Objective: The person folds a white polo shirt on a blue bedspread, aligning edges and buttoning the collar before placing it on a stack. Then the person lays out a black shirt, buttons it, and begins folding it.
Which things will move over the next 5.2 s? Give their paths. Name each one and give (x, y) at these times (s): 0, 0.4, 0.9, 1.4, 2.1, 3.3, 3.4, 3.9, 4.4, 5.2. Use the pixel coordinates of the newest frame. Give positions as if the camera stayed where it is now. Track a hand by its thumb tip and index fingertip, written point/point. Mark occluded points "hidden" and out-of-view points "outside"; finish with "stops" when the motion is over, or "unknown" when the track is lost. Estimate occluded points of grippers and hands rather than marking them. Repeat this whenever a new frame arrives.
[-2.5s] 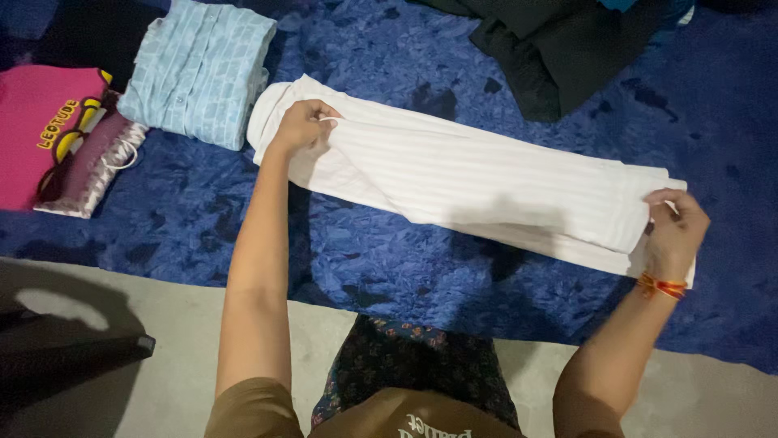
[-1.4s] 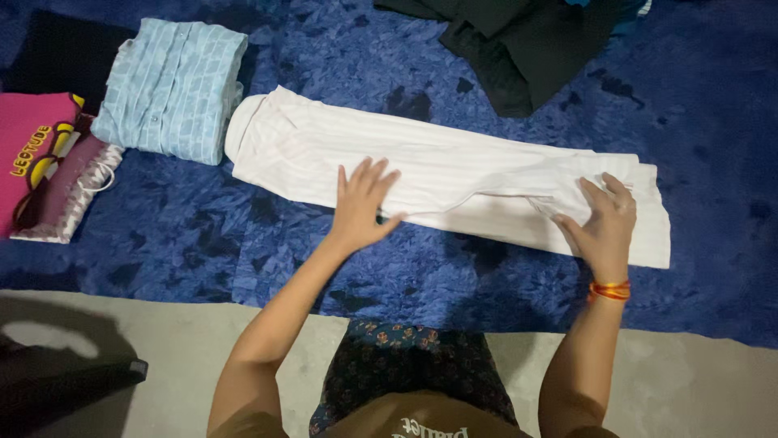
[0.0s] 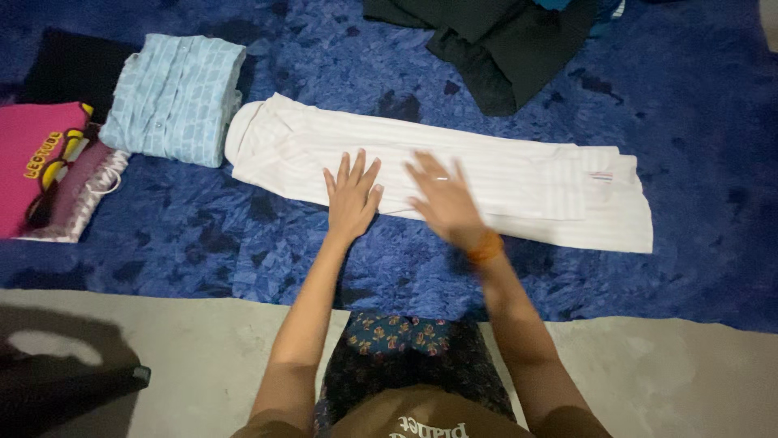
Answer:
white striped polo shirt: (440, 173) (451, 175) (444, 173) (439, 173) (434, 171) (449, 168) (448, 167) (439, 168) (433, 170) (384, 158)
left hand: (381, 188)/(377, 159) (380, 192)/(366, 156) (379, 192)/(361, 157) (376, 193)/(359, 158) (369, 191)/(354, 161) (574, 181)/(574, 150) (570, 180)/(573, 147) (506, 149)/(546, 136) (501, 152)/(535, 144) (497, 156)/(518, 137)
right hand: (414, 206)/(413, 168) (401, 179)/(419, 149) (471, 174)/(501, 149) (501, 178)/(539, 157) (606, 205)/(644, 197) (657, 207)/(663, 183) (639, 195)/(666, 172) (605, 170)/(637, 149) (587, 163)/(617, 139) (486, 159)/(509, 134)

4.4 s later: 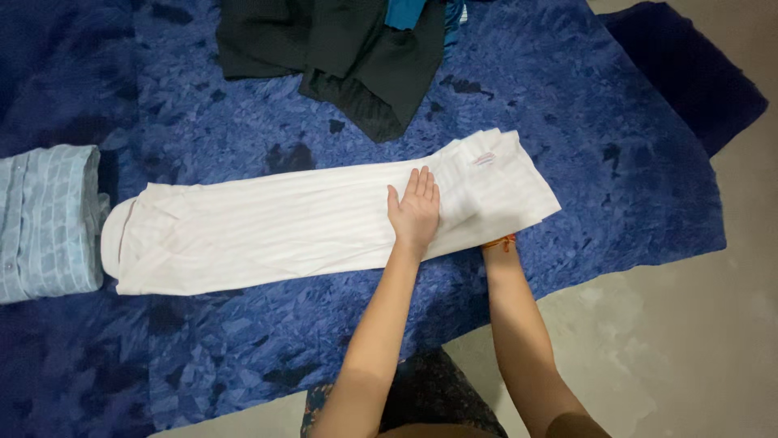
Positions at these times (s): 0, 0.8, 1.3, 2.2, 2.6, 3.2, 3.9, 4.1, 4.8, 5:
white striped polo shirt: (328, 224) (271, 229) (273, 229) (276, 233) (275, 233) (272, 240) (272, 237) (271, 239) (272, 238) (274, 233)
left hand: (389, 185)/(419, 167) (384, 193)/(399, 168) (384, 191)/(400, 167) (378, 193)/(396, 166) (383, 196)/(400, 174) (394, 176)/(380, 144) (341, 198)/(341, 194) (347, 197)/(345, 200) (360, 201)/(351, 207) (355, 205)/(351, 212)
right hand: (463, 180)/(482, 151) (374, 199)/(389, 169) (375, 199)/(388, 170) (373, 204)/(383, 177) (374, 205)/(383, 178) (380, 221)/(380, 186) (433, 187)/(424, 177) (450, 187)/(443, 174) (444, 196)/(440, 178) (445, 185)/(438, 172)

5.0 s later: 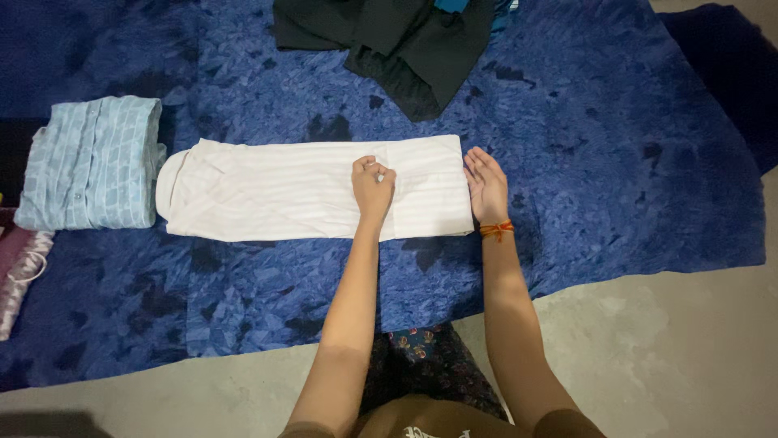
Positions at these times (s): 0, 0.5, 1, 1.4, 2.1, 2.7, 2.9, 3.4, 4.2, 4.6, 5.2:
white striped polo shirt: (315, 190) (314, 191) (314, 191) (313, 191) (311, 191) (312, 190) (311, 190) (315, 192) (319, 188) (362, 189) (386, 183)
left hand: (392, 172)/(387, 178) (393, 175)/(387, 181) (395, 178)/(388, 184) (396, 164)/(389, 178) (388, 181)/(379, 163) (442, 154)/(446, 120) (449, 156)/(445, 126) (405, 175)/(385, 152) (401, 176)/(390, 153) (439, 175)/(427, 153) (452, 170)/(463, 157)
right hand: (480, 162)/(475, 150) (458, 135)/(455, 147) (441, 146)/(449, 144) (441, 144)/(448, 144) (442, 146)/(449, 145) (445, 143)/(448, 144) (446, 144)/(451, 146) (444, 145)/(447, 145) (440, 196)/(451, 157) (481, 187)/(483, 148) (410, 142)/(415, 146)

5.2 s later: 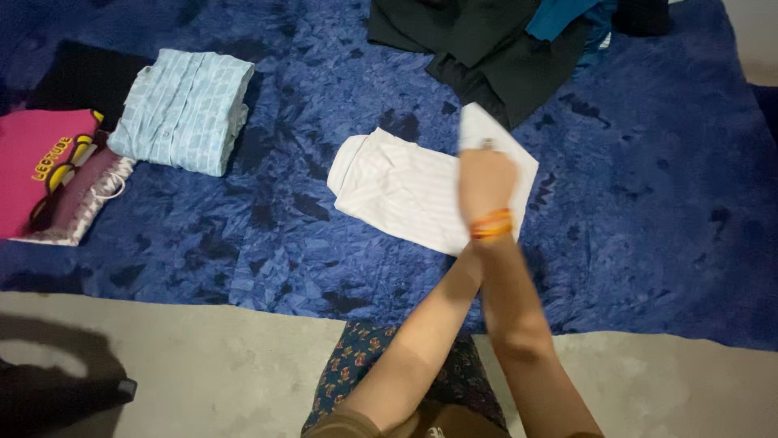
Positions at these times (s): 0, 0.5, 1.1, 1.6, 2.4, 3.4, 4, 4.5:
white striped polo shirt: (438, 192) (434, 199) (442, 200) (431, 199) (455, 195) (426, 177) (423, 188) (419, 188)
left hand: (501, 193)/(512, 184) (484, 193)/(501, 182) (491, 194)/(509, 189) (467, 167)/(474, 153) (479, 174)/(480, 136) (381, 179)/(393, 128) (372, 183)/(368, 150) (372, 181)/(383, 153)
right hand: (475, 157)/(478, 162) (399, 194)/(402, 191) (551, 166)/(539, 148) (537, 178)/(529, 155) (409, 245)/(417, 222) (442, 213)/(461, 196) (450, 212)/(457, 198) (424, 212)/(438, 193)

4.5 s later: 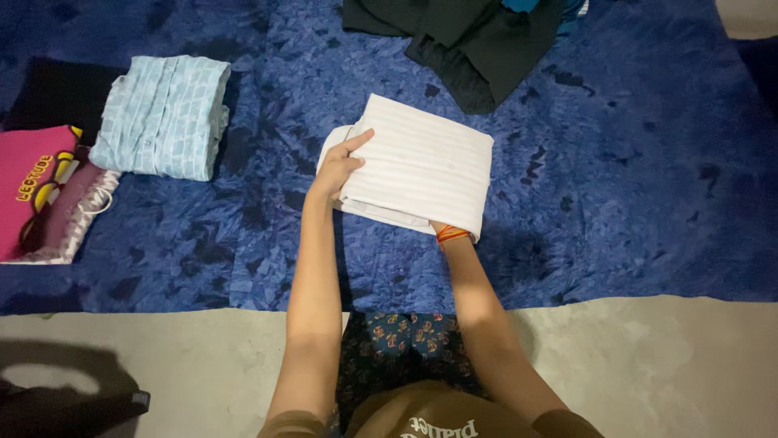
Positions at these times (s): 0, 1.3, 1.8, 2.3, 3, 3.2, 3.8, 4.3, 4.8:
white striped polo shirt: (413, 167) (400, 159) (393, 166) (395, 166) stops
left hand: (363, 164)/(372, 134) (335, 156)/(342, 125) (330, 168)/(337, 140) (333, 168)/(339, 139) (332, 165)/(337, 140) (337, 168)/(341, 142) (336, 170)/(339, 146) (351, 144)/(320, 140) (353, 149)/(331, 165)
right hand: (421, 192)/(434, 171) (411, 194)/(421, 173) (405, 191)/(415, 167) (406, 193)/(417, 172) (404, 187)/(416, 161) (407, 188)/(419, 163) (412, 186)/(425, 162) (413, 190)/(426, 167) (414, 188)/(423, 160)

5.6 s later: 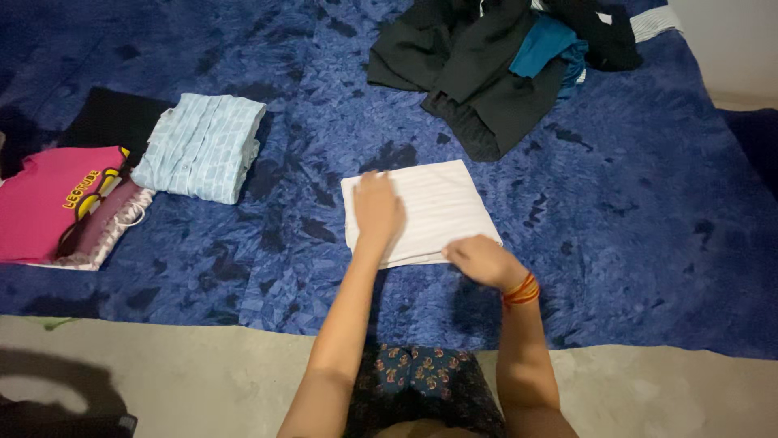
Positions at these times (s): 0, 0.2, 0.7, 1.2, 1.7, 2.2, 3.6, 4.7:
white striped polo shirt: (419, 214) (419, 211) (424, 221) (417, 219) (418, 214) (418, 209) (432, 170) (418, 211)
left hand: (398, 198)/(385, 171) (428, 194)/(425, 169) (420, 204)/(399, 179) (378, 194)/(342, 179) (370, 198)/(357, 208) (372, 195)/(372, 184) (365, 180)/(373, 157) (429, 214)/(426, 194)
right hand: (448, 254)/(453, 258) (444, 193)/(444, 186) (430, 203)/(446, 181) (442, 197)/(476, 183) (458, 197)/(477, 191) (459, 190)/(468, 191) (496, 176)/(495, 163) (438, 205)/(439, 185)

